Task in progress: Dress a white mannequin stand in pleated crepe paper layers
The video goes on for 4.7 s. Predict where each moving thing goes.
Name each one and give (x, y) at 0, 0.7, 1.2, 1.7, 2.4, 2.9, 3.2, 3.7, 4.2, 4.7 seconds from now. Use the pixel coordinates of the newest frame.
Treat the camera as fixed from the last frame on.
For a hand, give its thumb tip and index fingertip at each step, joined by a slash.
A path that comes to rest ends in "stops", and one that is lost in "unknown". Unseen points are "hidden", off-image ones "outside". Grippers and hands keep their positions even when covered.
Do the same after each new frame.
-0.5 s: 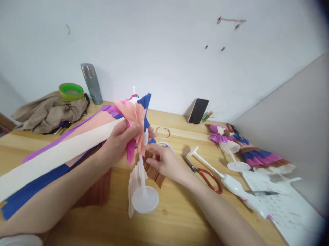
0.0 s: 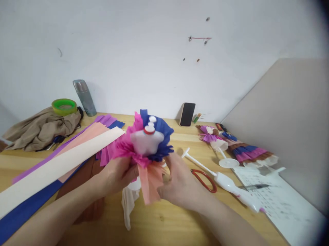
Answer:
white mannequin stand with magenta and blue crepe paper: (138, 150) (157, 159) (154, 154) (150, 152) (146, 151) (146, 154) (147, 155) (146, 154) (147, 152) (148, 153)
peach pleated crepe paper piece: (151, 180) (164, 165) (159, 156) (157, 141) (148, 138) (147, 139) (148, 140) (148, 138) (148, 138) (150, 140)
right hand: (140, 181)/(141, 143) (151, 169)/(157, 168) (162, 149)/(158, 144) (173, 129)/(162, 127) (156, 144)/(156, 143) (154, 149)/(145, 151) (154, 149)/(150, 156) (157, 151)/(152, 154) (158, 150)/(153, 152) (165, 139)/(155, 137)

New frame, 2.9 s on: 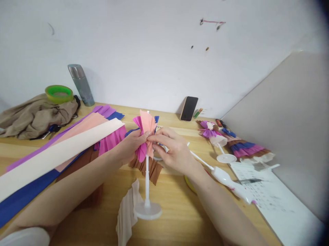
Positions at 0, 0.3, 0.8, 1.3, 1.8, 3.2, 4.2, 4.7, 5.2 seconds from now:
white mannequin stand with magenta and blue crepe paper: (146, 146) (147, 148) (146, 146) (147, 144) (149, 145) (153, 149) (151, 150) (151, 149) (150, 146)
peach pleated crepe paper piece: (148, 131) (149, 132) (149, 130) (149, 130) (152, 132) (171, 127) (152, 132) (152, 132) (167, 134)
left hand: (156, 131)/(158, 136) (158, 133)/(159, 138) (153, 127)/(155, 139) (153, 135)/(153, 142) (153, 133)/(158, 144) (157, 135)/(160, 139) (156, 138)/(156, 136) (155, 135)/(157, 134) (153, 133)/(155, 135)
right hand: (155, 142)/(146, 143) (155, 142)/(151, 148) (157, 143)/(152, 147) (159, 142)/(153, 145) (167, 131)/(157, 129) (177, 128)/(170, 127) (151, 143)/(153, 147) (157, 141)/(160, 143) (170, 125)/(172, 122)

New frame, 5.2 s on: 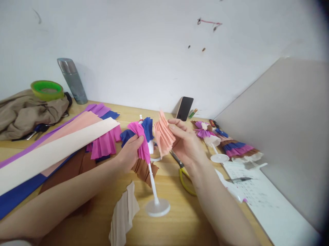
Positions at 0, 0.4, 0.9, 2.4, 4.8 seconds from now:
peach pleated crepe paper piece: (163, 135) (153, 138) (149, 143) (156, 139) (150, 138)
right hand: (167, 126)/(169, 123) (156, 133)/(158, 133) (158, 137)/(153, 129) (157, 137)/(163, 140) (153, 137)/(159, 145)

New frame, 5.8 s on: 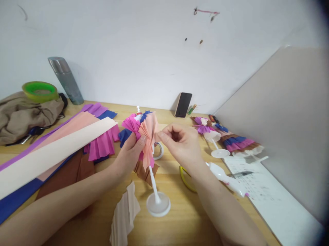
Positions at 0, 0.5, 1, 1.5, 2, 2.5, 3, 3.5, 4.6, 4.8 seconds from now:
peach pleated crepe paper piece: (149, 138) (149, 139) (150, 140) (150, 140) (150, 141) (150, 139) (149, 139) (150, 139) (150, 145) (150, 142)
left hand: (150, 134)/(148, 140) (151, 136)/(150, 140) (153, 137)/(153, 138) (152, 137)/(152, 138) (152, 137)/(153, 138) (153, 136)/(153, 136) (150, 135)/(150, 135) (152, 135)/(151, 133) (153, 139)/(155, 134) (152, 137)/(153, 136)
right hand: (159, 134)/(163, 142) (154, 134)/(159, 142) (154, 136)/(158, 143) (155, 137)/(158, 142) (152, 135)/(154, 137) (151, 133)/(157, 135) (152, 134)/(154, 135) (152, 135)/(155, 142) (154, 130)/(159, 132) (154, 133)/(158, 133)

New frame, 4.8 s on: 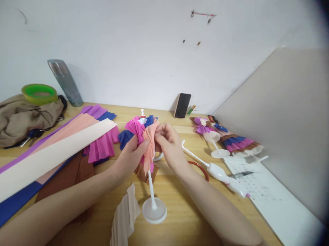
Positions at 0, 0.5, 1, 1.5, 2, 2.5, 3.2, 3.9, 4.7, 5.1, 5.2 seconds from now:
white mannequin stand with magenta and blue crepe paper: (146, 150) (145, 150) (144, 149) (143, 149) (143, 149) (145, 153) (146, 152) (146, 153) (142, 151) (108, 116) hidden
peach pleated crepe paper piece: (150, 143) (149, 141) (149, 142) (149, 144) (149, 144) (150, 145) (150, 145) (149, 147) (147, 138) (104, 102) hidden
left hand: (152, 139)/(152, 137) (151, 136)/(151, 137) (152, 136)/(151, 136) (153, 138)/(152, 136) (153, 139)/(152, 140) (158, 141)/(157, 147) (157, 140)/(157, 146) (157, 142)/(158, 147) (153, 135)/(153, 144) (112, 107)/(116, 110) unknown
right hand: (154, 134)/(157, 134) (150, 135)/(157, 139) (149, 133)/(155, 139) (147, 136)/(153, 140) (150, 131)/(156, 137) (158, 132)/(159, 138) (153, 137)/(159, 140) (150, 138)/(159, 139) (155, 135)/(157, 135) (144, 145)/(144, 148) (133, 161)/(134, 165)

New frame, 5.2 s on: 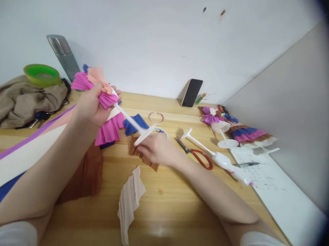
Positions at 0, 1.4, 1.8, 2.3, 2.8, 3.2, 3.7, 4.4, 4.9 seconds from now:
white mannequin stand with magenta and blue crepe paper: hidden hidden (118, 104) (118, 102) (96, 86) (121, 109) (130, 117) (127, 114) (127, 115)
peach pleated crepe paper piece: hidden hidden (112, 88) (114, 82) (89, 61) (126, 94) (137, 106) (134, 103) (133, 103)
blue pleated crepe paper piece: (135, 125) (135, 125) (135, 125) (135, 125) (139, 123) (159, 128) (157, 128) (163, 125) (155, 114)
right hand: (139, 146)/(139, 149) (131, 160)/(130, 162) (138, 143)/(135, 147) (146, 132)/(143, 135) (148, 128)/(145, 126) (160, 120)/(163, 117) (156, 121)/(155, 116) (162, 117)/(159, 110) (158, 118)/(160, 96)

